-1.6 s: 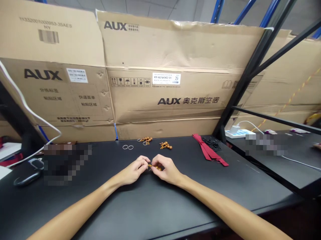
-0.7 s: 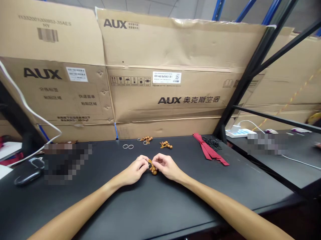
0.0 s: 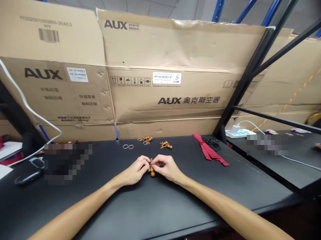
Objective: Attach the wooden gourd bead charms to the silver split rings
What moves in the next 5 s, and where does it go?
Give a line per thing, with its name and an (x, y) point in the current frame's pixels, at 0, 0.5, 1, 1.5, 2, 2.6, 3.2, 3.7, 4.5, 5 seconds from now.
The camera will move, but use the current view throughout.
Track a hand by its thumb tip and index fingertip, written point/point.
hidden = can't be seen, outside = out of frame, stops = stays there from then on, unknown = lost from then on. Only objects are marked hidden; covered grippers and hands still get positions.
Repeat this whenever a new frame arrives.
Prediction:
wooden gourd bead charm: (152, 171) (152, 171) (151, 173) (150, 171) (153, 164) stops
left hand: (150, 164)/(149, 172) (150, 164)/(150, 172) (149, 165)/(149, 172) (147, 163)/(147, 169) (145, 166)/(146, 171) (143, 167)/(144, 172) (145, 168)/(145, 171) stops

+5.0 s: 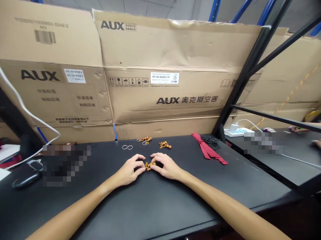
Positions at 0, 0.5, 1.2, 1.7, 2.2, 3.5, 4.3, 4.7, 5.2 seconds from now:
wooden gourd bead charm: (150, 165) (151, 164) (146, 153) (142, 143) stops
silver split ring: (144, 166) (144, 166) (141, 156) hidden hidden hidden hidden hidden hidden
wooden gourd bead charm: (167, 146) (167, 146) (167, 146) (167, 146) (167, 146) (161, 158) (155, 165) stops
silver split ring: (130, 147) (130, 147) (130, 147) (130, 147) (130, 147) (146, 163) (144, 166) (146, 167) (148, 166)
left hand: (145, 168)/(145, 172) (144, 167)/(143, 171) (144, 167)/(142, 158) (144, 167)/(141, 157) (143, 166)/(141, 157) (144, 171)/(150, 165) (143, 166)/(144, 171) (145, 166)/(145, 171) (146, 165)/(146, 171)
right hand: (152, 167)/(152, 165) (153, 167)/(154, 166) (153, 167)/(152, 157) (151, 170)/(150, 156) unknown

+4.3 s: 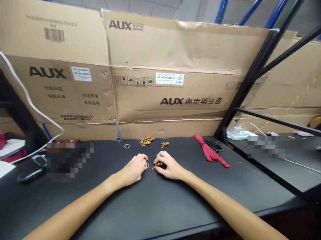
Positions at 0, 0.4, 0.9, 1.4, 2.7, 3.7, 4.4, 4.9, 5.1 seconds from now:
wooden gourd bead charm: (158, 165) (158, 164) (157, 164) (158, 164) (154, 165) (155, 161) (156, 160) (154, 157) (157, 139)
silver split ring: (147, 165) (149, 166) (150, 165) (151, 164) (145, 165) (145, 164) (145, 164) (146, 157) (152, 143)
left hand: (146, 166)/(146, 171) (147, 165)/(147, 171) (149, 164)/(149, 170) (150, 165)/(149, 170) (144, 165)/(145, 169) (143, 164)/(143, 169) (144, 165)/(143, 170) (146, 167)/(145, 164) (145, 165)/(143, 157)
right hand: (157, 167)/(155, 165) (154, 165)/(156, 168) (155, 165)/(156, 166) (153, 166)/(155, 168) (156, 167)/(157, 166) (156, 164)/(158, 163) (157, 163)/(159, 163) (155, 166)/(155, 163) (156, 164)/(156, 156)

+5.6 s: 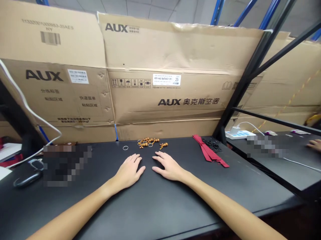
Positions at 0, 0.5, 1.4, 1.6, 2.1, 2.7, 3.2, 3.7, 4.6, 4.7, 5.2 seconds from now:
wooden gourd bead charm: (164, 145) (164, 145) (160, 156) (154, 165) (154, 167) (154, 167) (156, 166) (157, 166) (153, 169) stops
silver split ring: (125, 148) (125, 148) (143, 157) (148, 163) (144, 167) (148, 165) stops
left hand: (144, 167)/(142, 159) (144, 167)/(142, 159) (142, 167)/(144, 160) (145, 172)/(150, 166) (143, 167)/(144, 172) (147, 166)/(147, 172) (151, 171)/(151, 172) (151, 171)/(151, 172) (147, 167)/(147, 172) stops
right hand: (154, 169)/(153, 158) (154, 169)/(152, 158) (165, 158)/(158, 154) (160, 164)/(153, 161) (155, 168)/(154, 168) (153, 167)/(150, 165) (152, 166)/(152, 167) (152, 166)/(153, 169) (155, 169)/(152, 170) stops

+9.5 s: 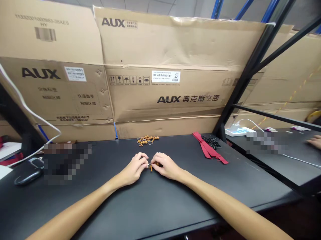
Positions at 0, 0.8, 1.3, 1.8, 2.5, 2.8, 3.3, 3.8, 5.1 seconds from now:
wooden gourd bead charm: (154, 165) (148, 168) (150, 165) (154, 164) (150, 166) (151, 162) (152, 161) (151, 161) (155, 146)
silver split ring: (149, 165) (148, 164) (148, 164) (147, 165) (144, 165) (144, 164) (144, 164) (144, 164) (149, 146)
left hand: (146, 163)/(147, 169) (146, 160)/(147, 165) (148, 164)/(148, 168) (146, 165)/(147, 169) (144, 165)/(144, 168) (144, 165)/(143, 168) (144, 165)/(144, 168) (144, 166)/(144, 169) (142, 162)/(141, 154)
right hand: (153, 164)/(153, 166) (151, 170)/(150, 169) (153, 163)/(151, 165) (154, 167)/(155, 164) (150, 170)/(153, 168) (152, 165)/(155, 164) (153, 164)/(156, 164) (153, 163)/(156, 163) (156, 159)/(159, 148)

